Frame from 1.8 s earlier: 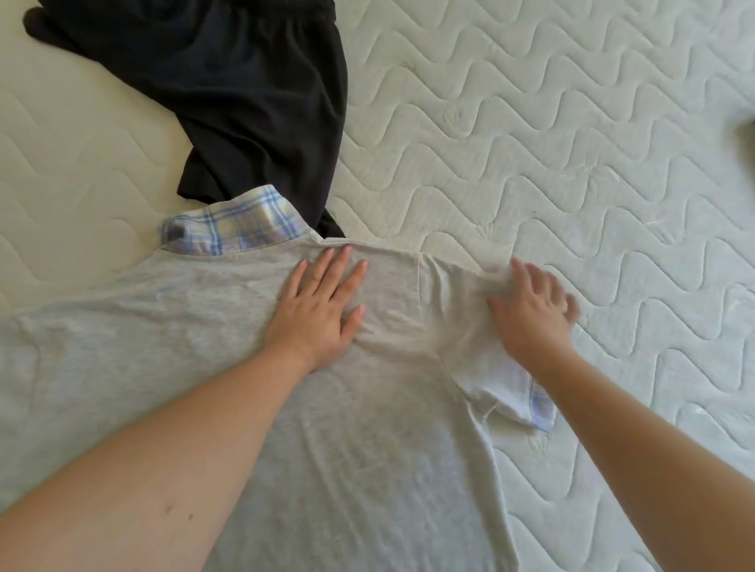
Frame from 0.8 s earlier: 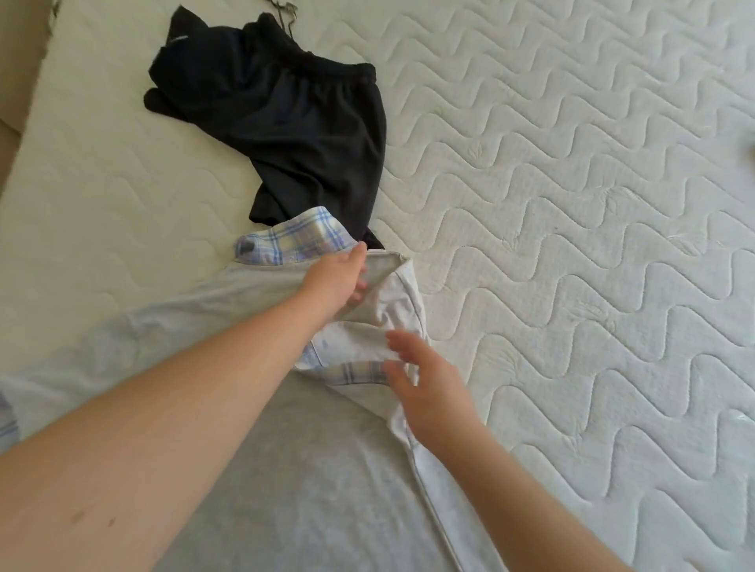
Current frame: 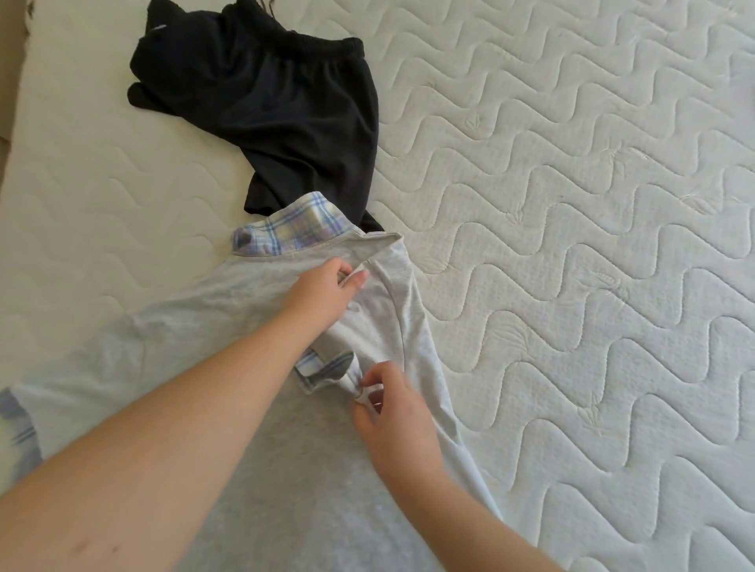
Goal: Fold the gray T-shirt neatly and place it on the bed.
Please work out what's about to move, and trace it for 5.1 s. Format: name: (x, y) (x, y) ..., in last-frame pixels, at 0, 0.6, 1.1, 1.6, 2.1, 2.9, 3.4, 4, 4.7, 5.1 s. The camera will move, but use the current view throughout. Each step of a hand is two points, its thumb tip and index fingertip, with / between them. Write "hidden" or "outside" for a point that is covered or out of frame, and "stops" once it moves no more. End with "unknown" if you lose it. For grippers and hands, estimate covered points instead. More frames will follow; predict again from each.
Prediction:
gray T-shirt with plaid collar and cuffs: (277, 454) (270, 456) (274, 507) (267, 558) (261, 526) (260, 509) (267, 508) (265, 494) (306, 506) (292, 484)
left hand: (365, 269)/(352, 274) (414, 324)/(405, 328) (479, 503)/(468, 496) (496, 560)/(492, 540) outside (422, 563)/(401, 552) (413, 438)/(426, 460) (400, 411)/(383, 407) (263, 352)/(288, 371) (294, 327)/(291, 323)
right hand: (357, 402)/(362, 388) (447, 478)/(463, 429) outside outside outside outside (465, 518)/(475, 484) (427, 446)/(459, 440) (421, 361)/(445, 342) (393, 303)/(412, 287)

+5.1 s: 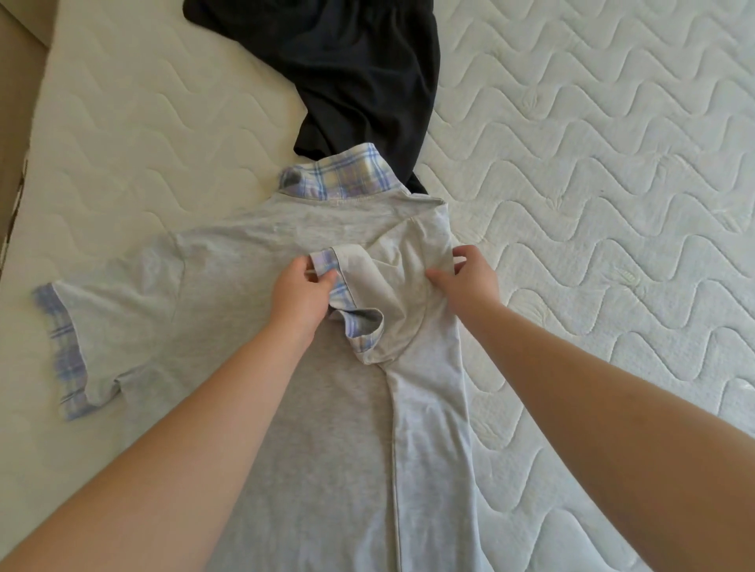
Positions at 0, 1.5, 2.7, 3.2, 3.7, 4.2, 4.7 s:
gray T-shirt with plaid collar and cuffs: (313, 413) (323, 442) (272, 409) (282, 407) (284, 398) (302, 414) (295, 411)
left hand: (332, 273)/(329, 268) (362, 320)/(383, 299) (393, 332)/(385, 294) (410, 339)/(397, 300) (421, 346)/(402, 294) (406, 401)/(381, 392) (427, 526)/(405, 515)
right hand: (428, 266)/(447, 254) (445, 246)/(424, 261) (410, 266)/(414, 232) (396, 256)/(402, 214) (437, 257)/(448, 216) (447, 419)/(463, 415) (451, 484)/(473, 508)

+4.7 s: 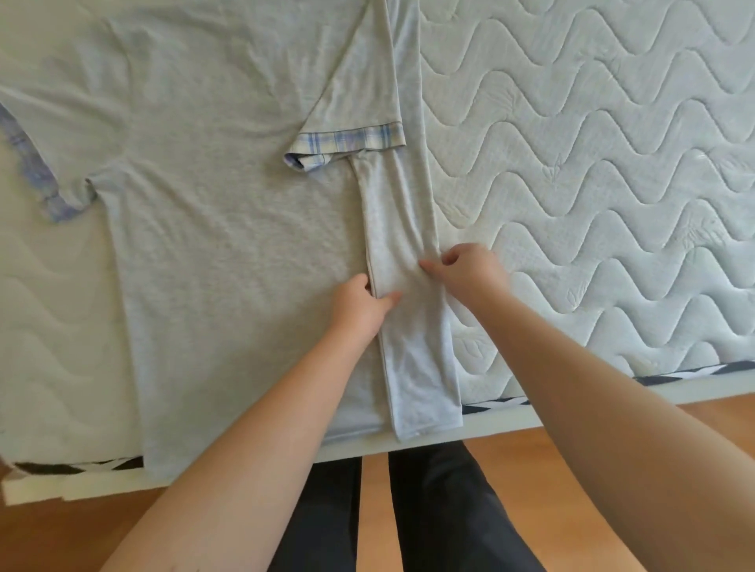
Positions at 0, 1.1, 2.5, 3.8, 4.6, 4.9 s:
gray T-shirt with plaid collar and cuffs: (271, 200) (272, 221) (235, 203) (259, 177) (291, 179) (297, 182)
left hand: (403, 293)/(384, 292) (378, 409)/(362, 426) (48, 143)/(53, 147) (158, 27)/(164, 28) (184, 17)/(169, 14) (209, 9)/outside
right hand: (423, 258)/(442, 276) (444, 406)/(466, 426) (137, 80)/(157, 58) (204, 40)/(180, 30) (300, 69)/(292, 67) (308, 81)/(312, 84)

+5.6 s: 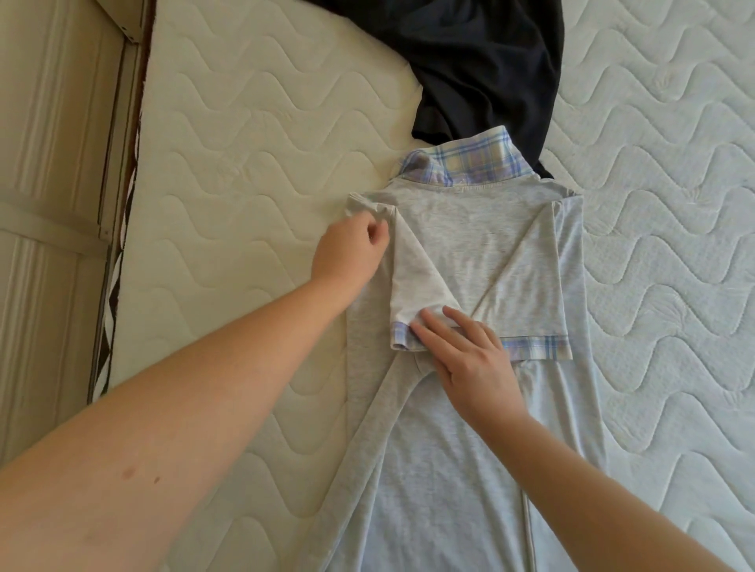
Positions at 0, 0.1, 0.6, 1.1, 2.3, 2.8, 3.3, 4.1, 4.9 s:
gray T-shirt with plaid collar and cuffs: (448, 407) (448, 407) (452, 420) (446, 428) (475, 451) (471, 456) (473, 472) (483, 485) (496, 431)
left hand: (382, 222)/(374, 238) (404, 252)/(387, 263) (403, 267)/(386, 254) (404, 245)/(385, 191) outside outside outside outside (402, 483)/(378, 415)
right hand: (436, 351)/(421, 322) (436, 356)/(420, 331) (438, 386)/(442, 336) (431, 389)/(435, 338) (357, 496)/(375, 491) outside outside outside (432, 406)/(426, 386)

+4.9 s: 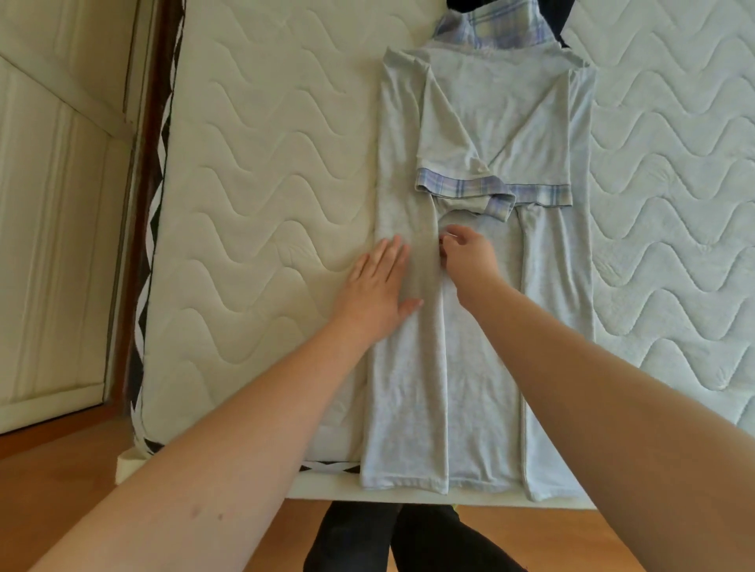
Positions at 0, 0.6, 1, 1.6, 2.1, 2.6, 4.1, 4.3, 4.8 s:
gray T-shirt with plaid collar and cuffs: (501, 254) (487, 239) (489, 225) (488, 236) (488, 238) (492, 250) (501, 257) (521, 280) (520, 291)
left hand: (419, 295)/(401, 241) (408, 326)/(399, 252) (413, 323)/(400, 253) (391, 340)/(381, 351) (398, 372)/(387, 369) (401, 432)/(361, 384) (378, 467)/(372, 457) (375, 482)/(360, 468) (380, 487)/(384, 470)
right hand: (447, 238)/(443, 229) (448, 199)/(453, 216) (426, 240)/(446, 249) (426, 353)/(433, 357) (419, 396)/(432, 415) (427, 430)/(426, 432) (571, 466)/(576, 467) (620, 491)/(651, 484) (637, 497)/(635, 484)

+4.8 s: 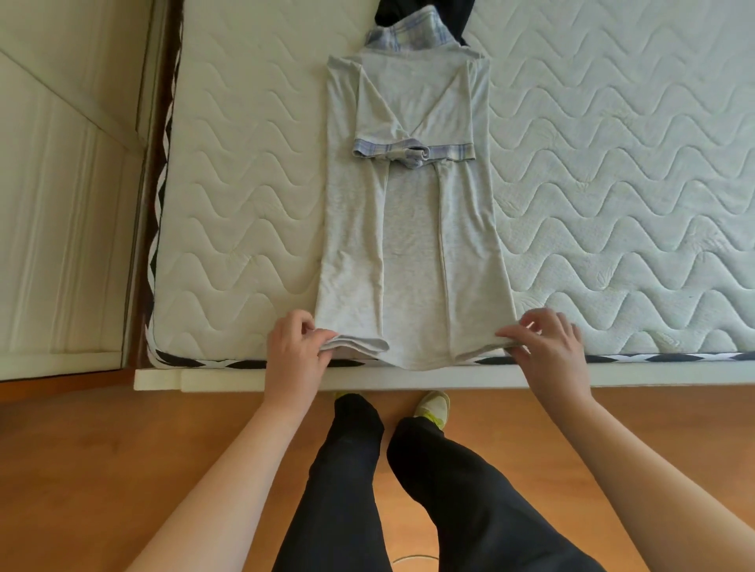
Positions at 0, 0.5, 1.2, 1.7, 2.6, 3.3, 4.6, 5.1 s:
gray T-shirt with plaid collar and cuffs: (410, 200) (424, 236) (413, 472) (465, 418) (422, 296) (421, 237) (415, 254) (420, 140)
left hand: (325, 353)/(326, 337) (316, 373)/(333, 348) (279, 570)/(299, 555) (313, 494)/(345, 474) (327, 236)/(356, 247) (351, 169)/(362, 176) (373, 195)/(364, 182) (372, 107)/(363, 86)
right hand: (513, 348)/(507, 336) (540, 366)/(537, 347) outside (625, 523)/(598, 488) (547, 246)/(530, 252) (490, 162)/(480, 172) (456, 195)/(464, 183) (506, 103)/(503, 94)

